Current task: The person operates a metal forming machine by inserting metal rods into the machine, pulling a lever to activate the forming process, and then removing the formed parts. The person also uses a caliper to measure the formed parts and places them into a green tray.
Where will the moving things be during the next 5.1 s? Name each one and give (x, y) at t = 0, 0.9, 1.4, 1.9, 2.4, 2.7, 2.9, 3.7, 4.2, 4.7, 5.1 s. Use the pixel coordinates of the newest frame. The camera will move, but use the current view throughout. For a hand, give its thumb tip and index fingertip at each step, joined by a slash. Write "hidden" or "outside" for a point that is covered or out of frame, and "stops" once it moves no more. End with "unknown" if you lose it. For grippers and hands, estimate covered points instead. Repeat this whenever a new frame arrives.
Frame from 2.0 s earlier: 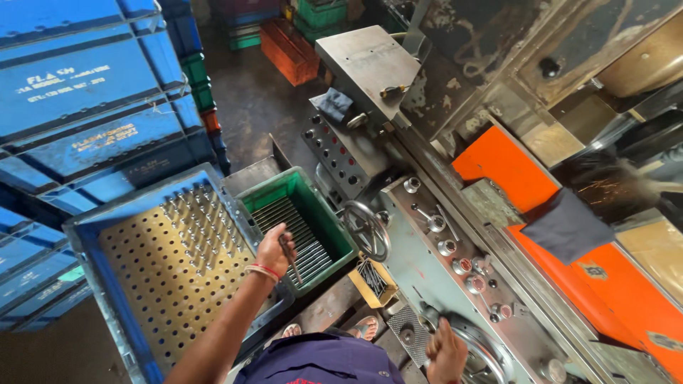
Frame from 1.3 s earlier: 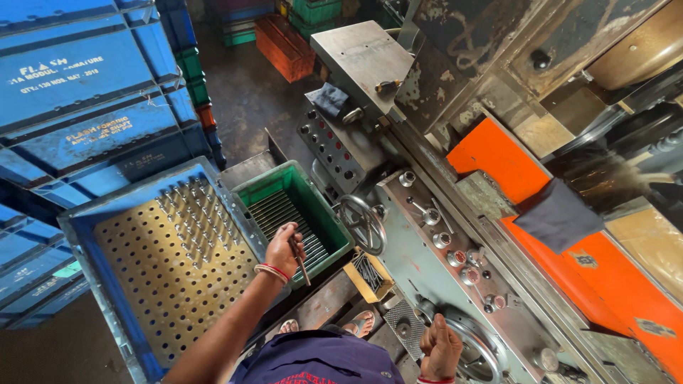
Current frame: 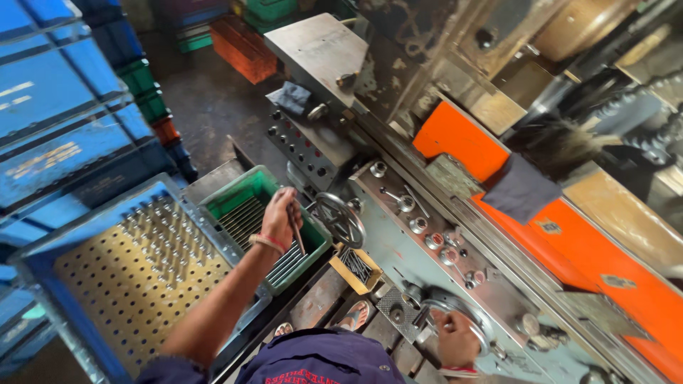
steel rod: (296, 231) (554, 147) (564, 161) (573, 172) (571, 172) (569, 172) (568, 173) hidden hidden (581, 137) (584, 138)
left hand: (291, 190)/(293, 194) (597, 99)/(594, 100) (598, 127)/(597, 132) (596, 117)/(594, 129) (593, 115)/(592, 128) (596, 121)/(589, 131) (593, 119)/(591, 130) (580, 115)/(581, 124) (566, 120)/(564, 130) (567, 113)/(565, 116) (569, 113)/(567, 118)
right hand: (444, 316)/(448, 320) outside outside outside outside outside outside outside unknown

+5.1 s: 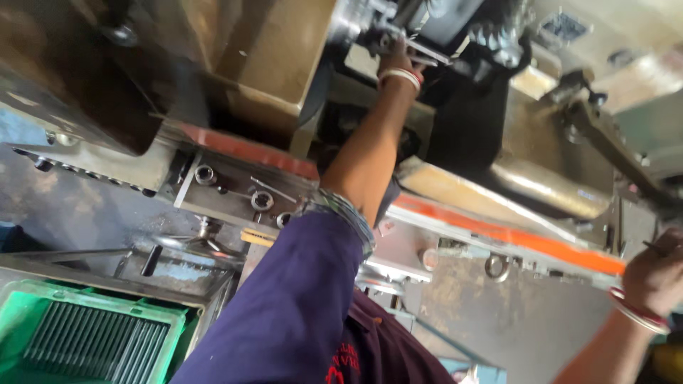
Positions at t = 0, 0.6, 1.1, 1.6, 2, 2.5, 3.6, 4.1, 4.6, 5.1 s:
steel rod: hidden hidden hidden (74, 363) (224, 355) (352, 348) outside outside outside outside
metal clamp ring with pin: hidden hidden hidden (88, 333) (190, 305) hidden outside outside outside outside
thin hex key: (655, 249) (399, 249) stops
right hand: (657, 242)/(651, 246) (394, 251)/(405, 233) outside outside outside outside outside outside outside outside

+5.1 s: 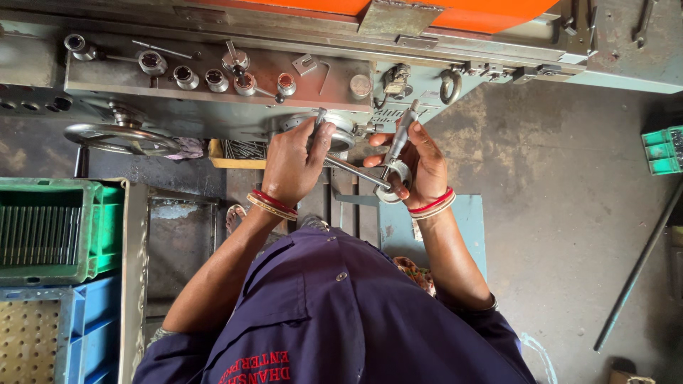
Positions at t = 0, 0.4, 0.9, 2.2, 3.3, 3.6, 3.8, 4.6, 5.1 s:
steel rod: (353, 170) (355, 172) (355, 172) (362, 177) (367, 183) (370, 183) (373, 184) (373, 187) (373, 190)
micrometer: (397, 156) (397, 157) (398, 156) (389, 154) (380, 155) stops
metal clamp ring with pin: (319, 121) (322, 122) (321, 122) (325, 124) (330, 131) (338, 129) (340, 128) stops
left hand: (332, 128)/(325, 134) (333, 129)/(325, 135) (334, 130)/(326, 135) (336, 132)/(333, 136) (342, 139)/(339, 146) (345, 140)/(339, 149) stops
right hand: (421, 123)/(399, 122) (419, 125)/(400, 123) (431, 124)/(400, 127) (415, 120)/(390, 111) (409, 123)/(385, 115) (410, 121)/(385, 114) (410, 123)/(388, 115) (408, 121)/(383, 114) (404, 123)/(381, 113)

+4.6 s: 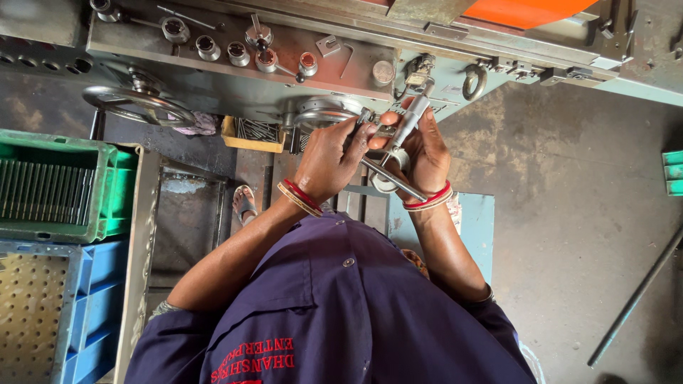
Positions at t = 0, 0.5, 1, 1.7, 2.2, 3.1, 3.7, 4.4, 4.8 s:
steel rod: (392, 179) (391, 182) (391, 183) (384, 181) (382, 181) (386, 184) (378, 170) (131, 97) (140, 89)
micrometer: (398, 145) (396, 148) (396, 149) (389, 151) (384, 150) (378, 144) (389, 142) (410, 233) (409, 233)
metal clamp ring with pin: (365, 117) (365, 121) (364, 121) (355, 120) (355, 122) (364, 128) hidden hidden (76, 78)
left hand: (372, 128)/(364, 138) (371, 132)/(361, 142) (371, 132)/(360, 144) (353, 126)/(356, 133) (349, 129)/(354, 121) (356, 136)/(354, 126) (331, 110)/(341, 116) (68, 95)/(84, 112) (76, 74)/(90, 95)
right hand: (434, 113)/(408, 105) (430, 116)/(406, 104) (433, 113)/(405, 109) (426, 119)/(400, 112) (419, 118)/(396, 106) (417, 114)/(389, 106) (424, 114)/(398, 104) (406, 229)/(415, 220) (318, 147)/(319, 150)

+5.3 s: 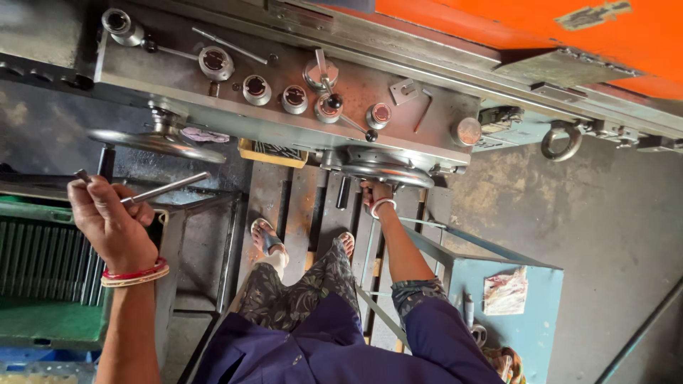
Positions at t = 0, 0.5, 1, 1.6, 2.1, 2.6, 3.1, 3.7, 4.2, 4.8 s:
steel rod: (163, 190) (143, 169) outside outside outside outside outside hidden hidden hidden
steel rod: hidden hidden hidden hidden hidden hidden hidden hidden (39, 270) outside
metal clamp ring with pin: (89, 182) (58, 179) outside outside outside outside outside (0, 259) (30, 273) outside
small control lever with black knob: (174, 52) (174, 52) (174, 52) (182, 32) (157, 50) stops
left hand: (88, 180)/(107, 195) (77, 170)/(79, 184) outside outside outside outside outside (19, 359)/(37, 373) outside outside
right hand: (359, 176)/(362, 180) (360, 189)/(359, 195) (427, 100)/(423, 102) (173, 61)/(159, 14) outside/(4, 104) outside outside (51, 264)/(60, 260) (22, 285)/(7, 280) outside

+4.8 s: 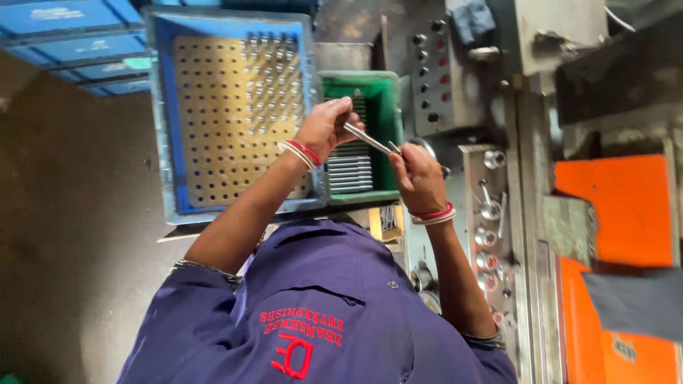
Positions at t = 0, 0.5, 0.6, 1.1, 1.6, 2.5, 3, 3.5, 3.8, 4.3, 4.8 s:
steel rod: (367, 140) (435, 153) (446, 174) (408, 219) (434, 215) (373, 203) (344, 184) hidden hidden hidden hidden
metal clamp ring with pin: (397, 153) (437, 150) (448, 172) (466, 198) (442, 188) (389, 189) (490, 207) (666, 238) outside hidden hidden
left hand: (345, 97)/(349, 113) (457, 153)/(448, 148) (472, 174)/(459, 168) (473, 189)/(461, 201) (461, 189)/(448, 199) (402, 178)/(405, 177) (378, 158)/(378, 160) (597, 194)/(595, 197) outside outside (682, 312)/(679, 308)
right hand: (394, 154)/(398, 159) (445, 206)/(448, 206) (465, 211)/(460, 215) (475, 225)/(481, 216) (427, 232)/(431, 256) (398, 311)/(385, 320) (388, 281)/(385, 294) outside outside outside unknown

